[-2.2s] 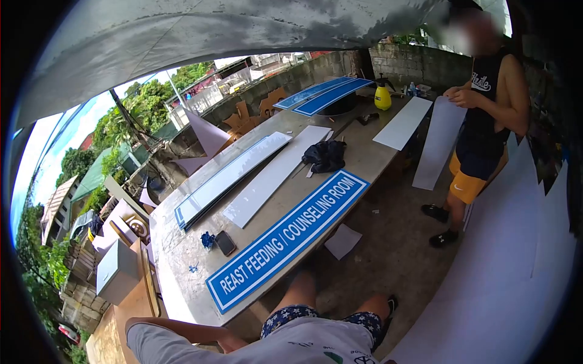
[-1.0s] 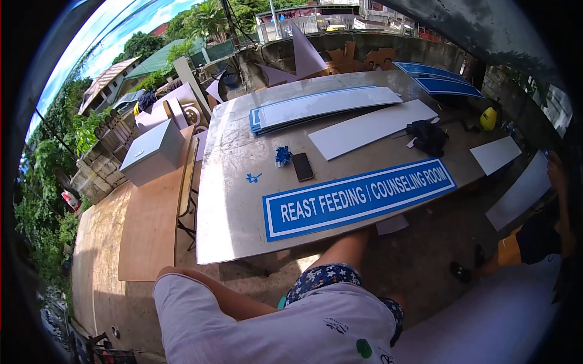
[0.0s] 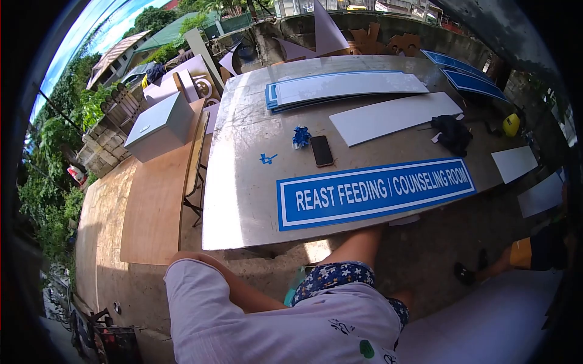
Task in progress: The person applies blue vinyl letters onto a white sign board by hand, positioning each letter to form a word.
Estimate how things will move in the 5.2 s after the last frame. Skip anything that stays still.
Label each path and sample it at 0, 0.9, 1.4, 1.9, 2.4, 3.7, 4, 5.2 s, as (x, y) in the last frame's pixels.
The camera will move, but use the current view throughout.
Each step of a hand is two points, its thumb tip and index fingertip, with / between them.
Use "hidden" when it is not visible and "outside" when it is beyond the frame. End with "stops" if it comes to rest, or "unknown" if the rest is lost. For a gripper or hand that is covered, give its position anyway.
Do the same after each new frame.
left hand: (277, 339)/(270, 351) (276, 342)/(268, 354) (279, 327)/(270, 339) (281, 326)/(271, 337) (289, 321)/(277, 332) (302, 309)/(287, 321) (306, 305)/(290, 317) (321, 293)/(303, 307)
right hand: (386, 339)/(391, 335) (383, 342)/(387, 339) (384, 334)/(388, 330) (384, 333)/(388, 330) (388, 334)/(391, 332) (390, 330)/(393, 328) (391, 327)/(394, 325) (392, 325)/(395, 322)

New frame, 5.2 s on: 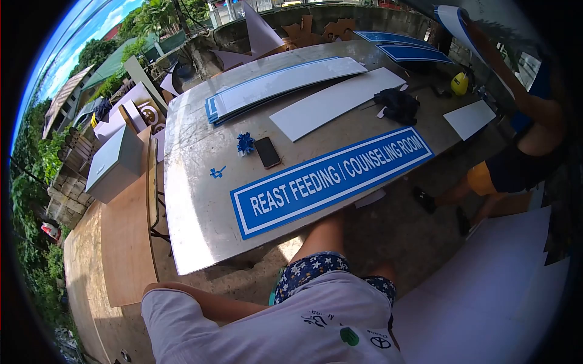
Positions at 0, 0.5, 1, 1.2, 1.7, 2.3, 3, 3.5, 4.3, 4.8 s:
left hand: (297, 290)/(285, 308) (293, 301)/(284, 321) (195, 203)/(189, 201) (177, 223)/(162, 220) (185, 225)/(168, 218) stops
right hand: (384, 302)/(387, 299) (388, 314)/(391, 310) (405, 289)/(408, 285) (376, 227)/(377, 221) (248, 203)/(246, 199) stops

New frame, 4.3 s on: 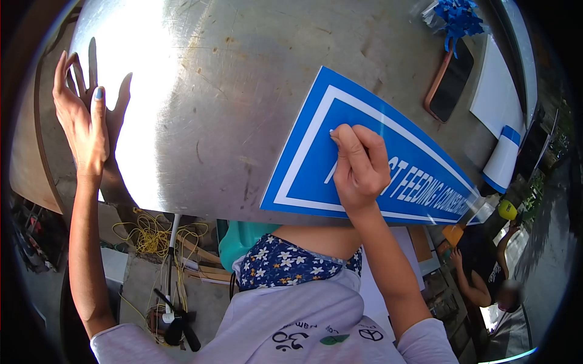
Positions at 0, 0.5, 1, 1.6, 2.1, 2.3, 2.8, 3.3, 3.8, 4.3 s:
blue vinyl letter B cutout: hidden (334, 134) (333, 137) (333, 141) (332, 138) (331, 140) (328, 156) (326, 168) (326, 182) (327, 189)
right hand: (337, 134)/(340, 125) (337, 134)/(344, 130) (332, 128)/(340, 123) (339, 140)/(343, 138) (338, 141)/(342, 138) (339, 140)/(342, 140) (334, 153)/(338, 153) (331, 168)/(334, 165) (331, 180)/(334, 181) (338, 184)/(337, 191)

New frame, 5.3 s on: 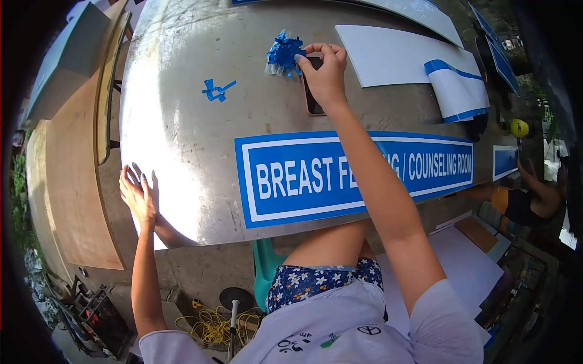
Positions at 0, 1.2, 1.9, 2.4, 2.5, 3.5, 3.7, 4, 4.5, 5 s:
crumpled wad of blue vinyl scraps: (285, 54) (291, 49) (284, 48) (283, 44) (280, 44) (218, 72) stops
left hand: (142, 175)/(125, 166) (141, 176)/(126, 169) (140, 177)/(126, 169) (142, 178)/(128, 171) (141, 178)/(127, 171) (140, 179)/(126, 171) (141, 179)/(122, 170) (140, 178)/(122, 171) (211, 186)/(202, 184) (223, 191)/(203, 205)
right hand: (297, 57)/(307, 51) (292, 65)/(304, 31) (298, 33)/(297, 32) (288, 56)/(304, 19) (281, 58)/(295, 18) (214, 99)/(217, 29) (267, 156)/(296, 114) (376, 246)/(402, 235) (416, 255)/(411, 252) (414, 238)/(414, 236)

